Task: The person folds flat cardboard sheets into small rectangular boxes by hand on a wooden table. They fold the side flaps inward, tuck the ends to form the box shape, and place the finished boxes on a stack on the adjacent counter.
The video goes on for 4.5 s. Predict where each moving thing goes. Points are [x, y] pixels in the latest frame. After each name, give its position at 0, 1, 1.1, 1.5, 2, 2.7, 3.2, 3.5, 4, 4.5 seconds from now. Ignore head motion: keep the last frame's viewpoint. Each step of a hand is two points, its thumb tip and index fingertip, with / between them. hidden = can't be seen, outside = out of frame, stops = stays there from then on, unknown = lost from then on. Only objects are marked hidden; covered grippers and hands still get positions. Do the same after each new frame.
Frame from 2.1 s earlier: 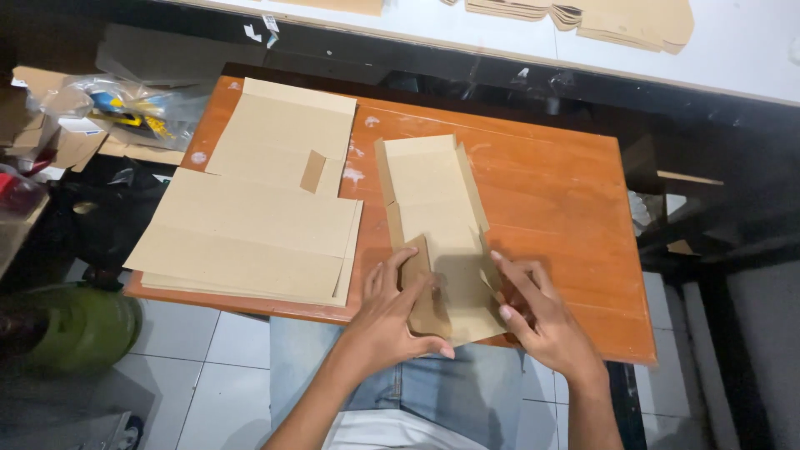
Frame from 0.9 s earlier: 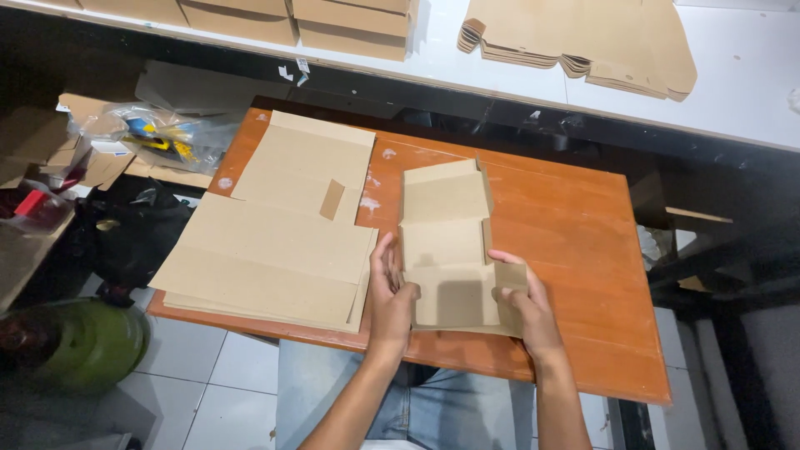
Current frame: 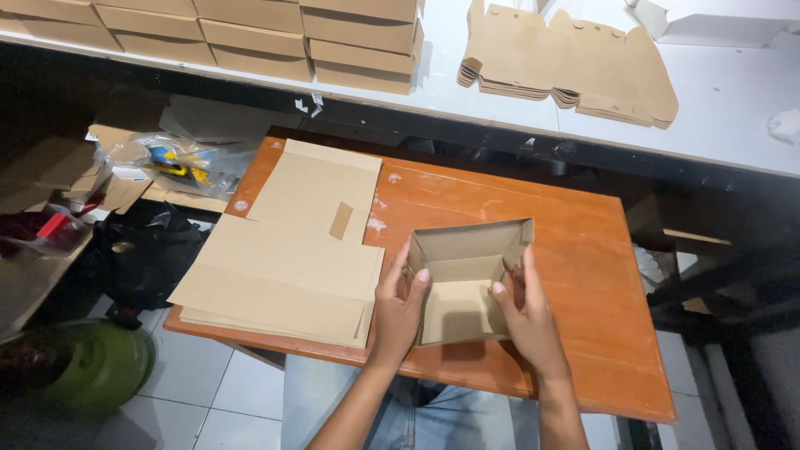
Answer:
brown cardboard sheet / folding box: [465, 278] [458, 282] [460, 286] [454, 292] [452, 296] [453, 309] [464, 322] [459, 317] stops
left hand: [425, 270]/[407, 237] [413, 267]/[417, 269] [425, 271]/[417, 279] [422, 268]/[412, 237] [408, 260]/[412, 236] [395, 292]/[424, 274] [404, 359]/[427, 349] [402, 355]/[427, 348] [410, 355]/[430, 347] [408, 351]/[427, 341]
right hand: [487, 278]/[517, 233] [508, 280]/[509, 259] [509, 279]/[505, 258] [518, 288]/[501, 264] [482, 367]/[510, 292] [469, 348]/[487, 317] [490, 338]/[514, 327] [511, 343]/[527, 312] [516, 345]/[512, 327] [510, 336]/[505, 314]

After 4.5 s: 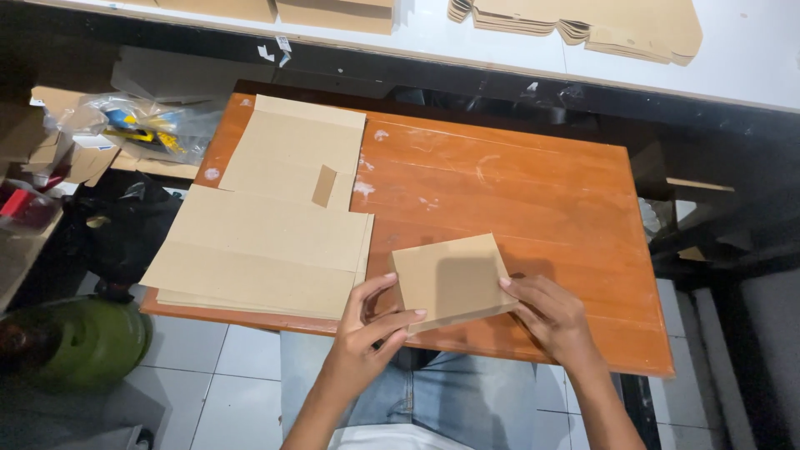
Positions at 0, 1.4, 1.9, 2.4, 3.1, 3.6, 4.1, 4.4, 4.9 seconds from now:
brown cardboard sheet / folding box: [451, 283] [471, 256] outside outside outside hidden hidden hidden hidden
brown cardboard sheet with flaps: [278, 207] [278, 207] [278, 207] [278, 207] [325, 214] [320, 221] [436, 257] [442, 262] [460, 265]
left hand: [402, 326]/[421, 317] [363, 308]/[366, 271] [257, 254]/[245, 228] [265, 255]/[249, 230] [318, 314]/[312, 266] [349, 319]/[361, 297] [464, 335]/[448, 339] [465, 363]/[479, 335] [361, 231]/[360, 215]
right hand: [509, 304]/[504, 282] [505, 298]/[501, 216] outside outside [346, 328]/[340, 287] [397, 300]/[384, 289] [472, 283]/[461, 255] [520, 290]/[502, 271] [465, 387]/[468, 307]

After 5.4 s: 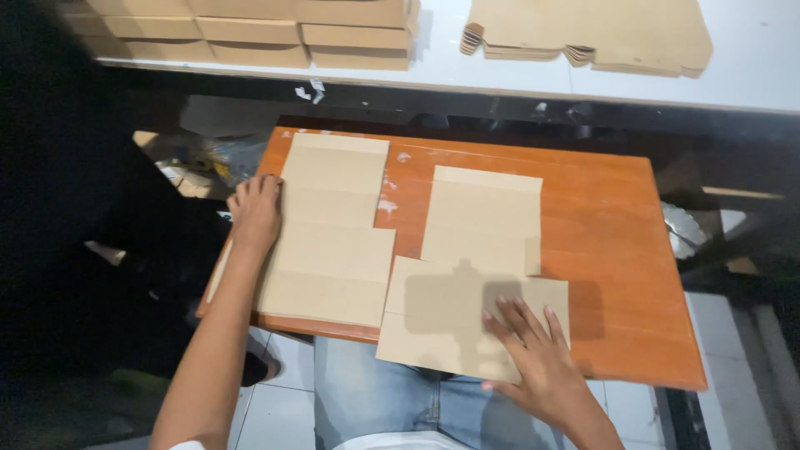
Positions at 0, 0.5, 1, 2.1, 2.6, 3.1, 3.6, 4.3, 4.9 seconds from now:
brown cardboard sheet with flaps: [479, 278] [490, 282] [489, 272] [485, 285] [486, 263] [484, 260] [484, 260] [486, 264] [492, 276]
left hand: [271, 198]/[277, 186] [444, 321]/[446, 308] [476, 344]/[478, 300] [464, 347]/[462, 329] [456, 274]/[458, 244] [468, 277]/[470, 251] [457, 274]/[453, 244] [464, 307]/[462, 266] [441, 349]/[474, 340]
right hand: [481, 385]/[486, 317] [515, 332]/[519, 331] [471, 345]/[471, 292] [518, 349]/[512, 333] [526, 284]/[522, 271] [462, 297]/[469, 257] [482, 291]/[498, 255] [546, 320]/[573, 259] [553, 358]/[538, 343]

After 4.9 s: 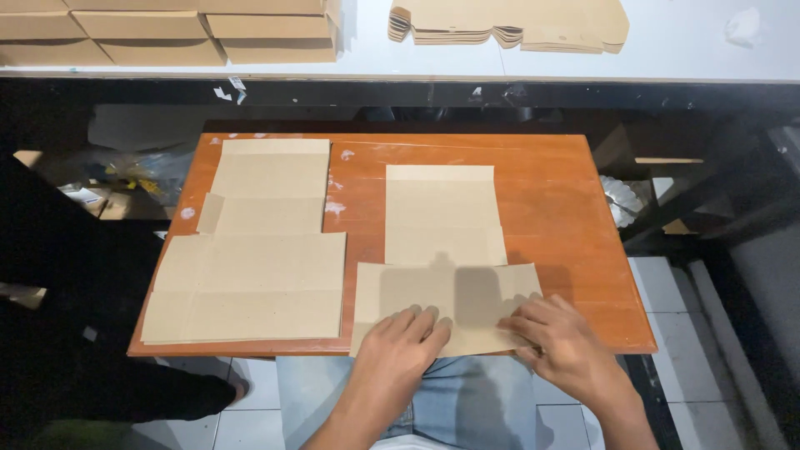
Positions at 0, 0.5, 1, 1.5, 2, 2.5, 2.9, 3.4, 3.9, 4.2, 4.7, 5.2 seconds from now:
brown cardboard sheet with flaps: [445, 265] [451, 259] [454, 256] [450, 257] [460, 258] [456, 268] [446, 260] [445, 259] [441, 255] [445, 257] [455, 237] [435, 225]
left hand: [400, 347]/[432, 333] [449, 356]/[459, 314] [447, 320]/[461, 282] [430, 189]/[413, 166] [429, 174]/[415, 166] [419, 233]/[421, 217] [439, 237]/[433, 194] [420, 233]/[434, 198] [435, 225]/[424, 192] [426, 234]/[413, 196] [393, 160]/[399, 140] [387, 184]/[382, 158]
right hand: [511, 339]/[496, 326] [470, 229]/[464, 200] [458, 182]/[450, 171] [477, 183]/[467, 178] [471, 172]/[467, 154] [480, 221]/[485, 213] [463, 236]/[470, 224] [460, 232]/[459, 228] [422, 218]/[423, 193] [463, 217]/[458, 183] [535, 173]/[529, 155] [477, 241]/[464, 205]

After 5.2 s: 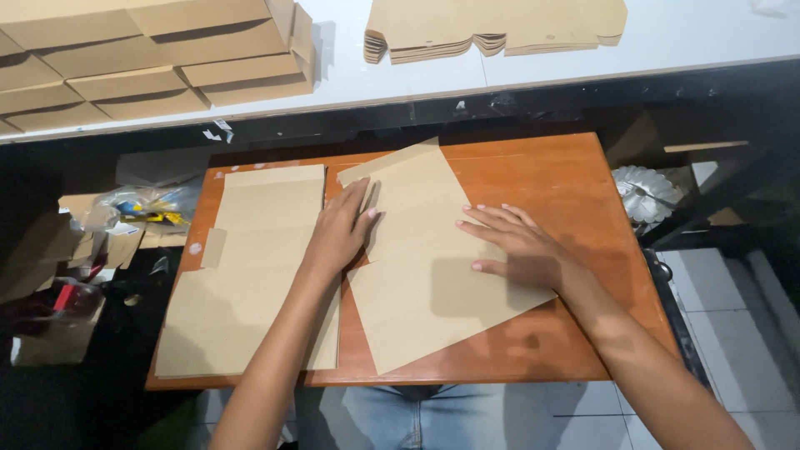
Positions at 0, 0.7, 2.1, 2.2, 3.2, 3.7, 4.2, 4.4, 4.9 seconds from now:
brown cardboard sheet with flaps: [428, 254] [462, 258] [467, 254] [468, 252] [475, 251] [473, 249] [473, 260] [475, 271] [481, 276]
left hand: [375, 215]/[370, 188] [393, 329]/[363, 287] [426, 342]/[428, 310] [427, 342]/[428, 307] [422, 317]/[415, 275] [437, 320]/[425, 284] [441, 321]/[420, 290] [423, 267]/[397, 242] [435, 260]/[409, 225]
right hand: [472, 268]/[458, 229] [474, 273]/[476, 235] [432, 272]/[418, 254] [428, 297]/[411, 265] [441, 258]/[426, 218] [433, 283]/[415, 263] [435, 292]/[424, 281] [434, 305]/[424, 279] [437, 309]/[444, 262]

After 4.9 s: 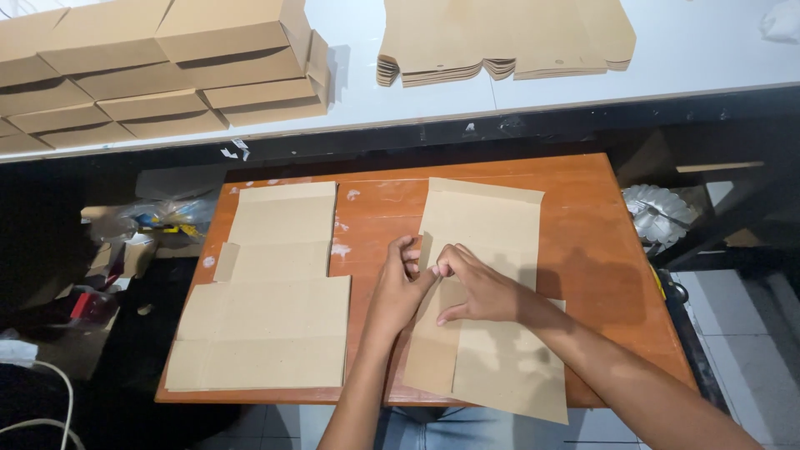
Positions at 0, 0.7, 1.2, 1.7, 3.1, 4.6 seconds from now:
brown cardboard sheet with flaps: [482, 294] [486, 296] [484, 308] [488, 311] [487, 304] [490, 303]
left hand: [437, 276]/[412, 241] [461, 302]/[441, 269] [467, 324]/[439, 286] [452, 263]/[424, 241] [476, 282]/[456, 244] [474, 280]/[453, 242]
right hand: [438, 326]/[446, 279] [441, 280]/[429, 242] [454, 254]/[444, 222] [451, 253]/[451, 216] [433, 228]/[431, 212] [431, 205]/[438, 186]

